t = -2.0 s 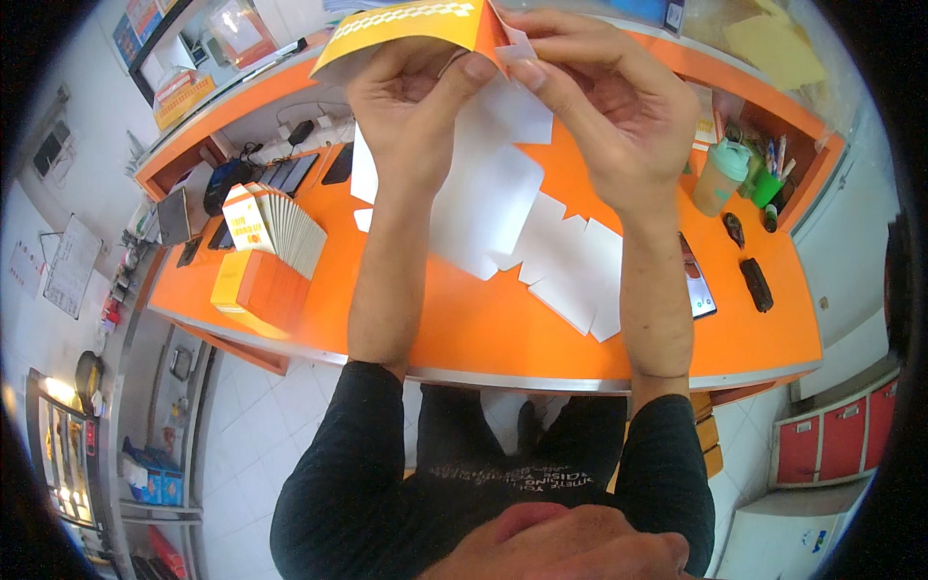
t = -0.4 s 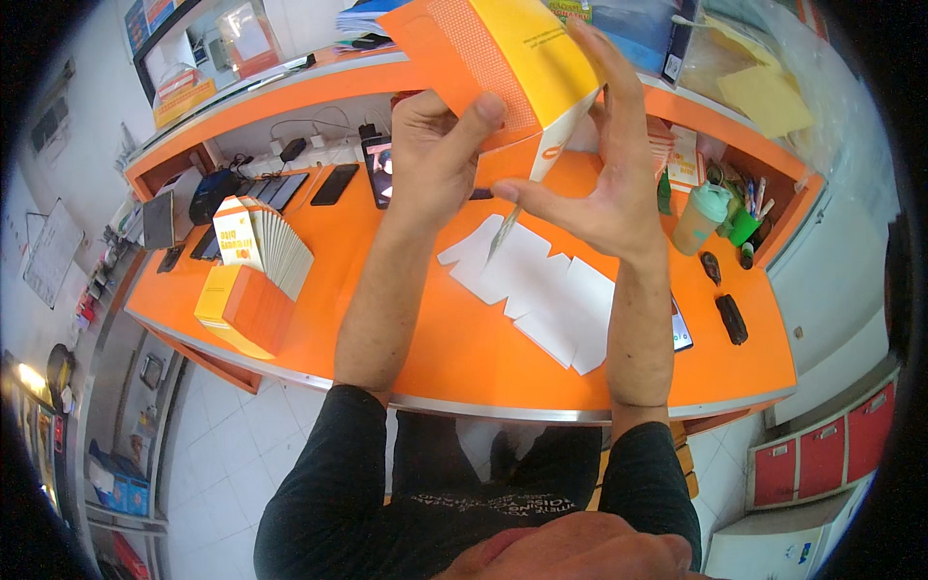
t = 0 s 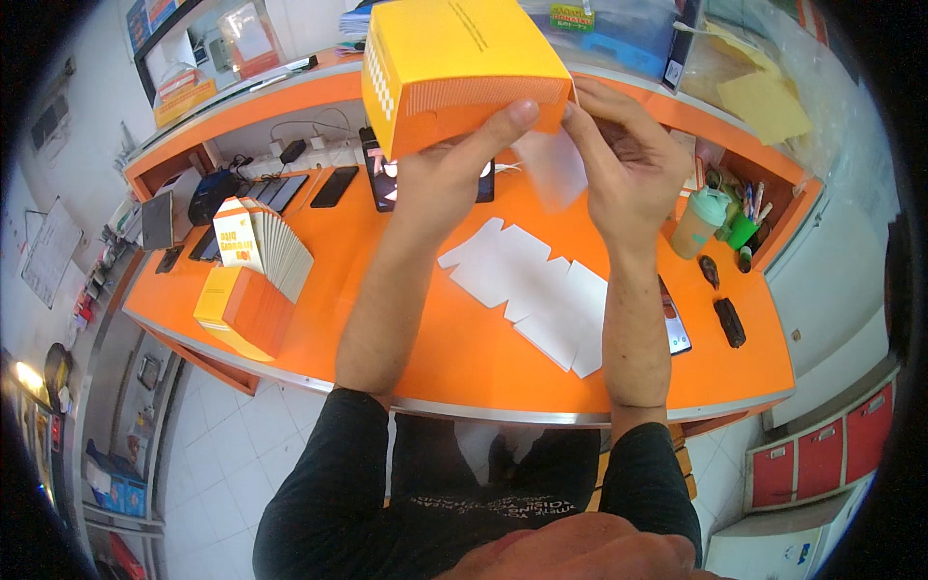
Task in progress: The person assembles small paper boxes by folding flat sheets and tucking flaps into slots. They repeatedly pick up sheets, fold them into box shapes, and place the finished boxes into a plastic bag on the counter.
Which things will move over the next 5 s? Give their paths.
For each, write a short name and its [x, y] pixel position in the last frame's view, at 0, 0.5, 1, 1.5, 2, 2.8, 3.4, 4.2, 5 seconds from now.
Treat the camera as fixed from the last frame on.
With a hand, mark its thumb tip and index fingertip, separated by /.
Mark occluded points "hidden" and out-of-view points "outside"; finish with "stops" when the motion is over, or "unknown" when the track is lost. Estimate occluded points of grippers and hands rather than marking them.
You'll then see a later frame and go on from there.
orange, yellow and white paper box: [467, 80] [491, 125] [466, 96] [471, 146] [528, 143] [336, 180] [311, 160] [350, 148] [510, 167]
left hand: [515, 100]/[504, 74] [535, 137]/[531, 80] [510, 109]/[514, 90] [328, 81]/[393, 41] [498, 103]/[485, 60] [481, 90]/[498, 56] [522, 108]/[533, 79] [447, 77]/[472, 49] [493, 80]/[514, 87]
right hand: [552, 118]/[566, 79] [555, 126]/[561, 107] [527, 140]/[520, 107] [552, 110]/[559, 58] [599, 82]/[649, 58] [590, 101]/[615, 94] [588, 107]/[594, 95] [541, 101]/[561, 68] [589, 97]/[596, 83]

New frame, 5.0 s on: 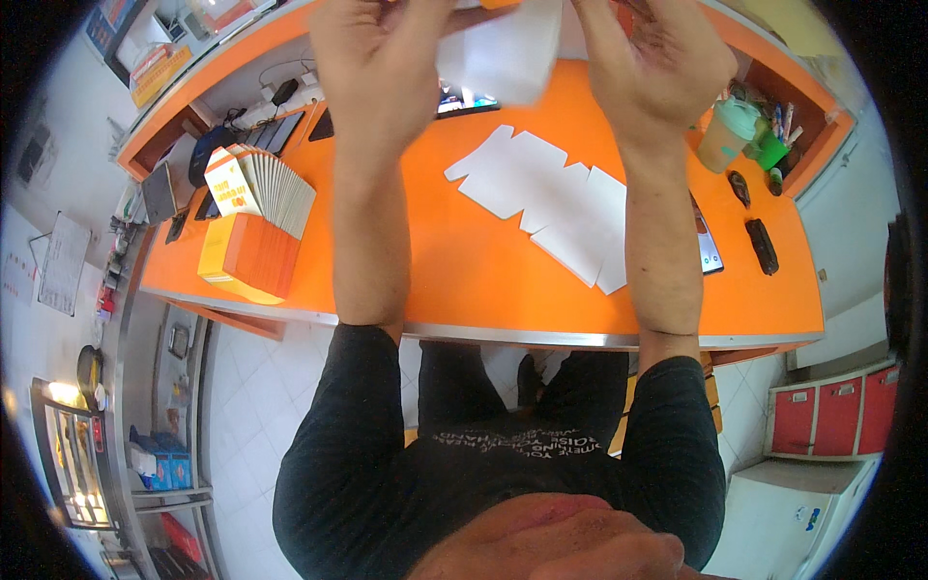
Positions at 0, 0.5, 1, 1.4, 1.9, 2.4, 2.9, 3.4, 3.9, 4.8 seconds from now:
orange, yellow and white paper box: [500, 46] [522, 72] [503, 71] [465, 24] [418, 193] [499, 411] [483, 408] [448, 367] [327, 372] [262, 248]
left hand: outside outside outside outside [261, 245]/[275, 174] [433, 383]/[431, 364] [452, 383]/[429, 347] [437, 386]/[411, 331] [333, 390]/[274, 319] [256, 219]/[239, 197]
right hand: outside outside outside outside [523, 331]/[608, 200] [533, 402]/[531, 375] [519, 394]/[521, 371] [502, 362]/[499, 349] [381, 373]/[365, 337] [507, 418]/[482, 381]

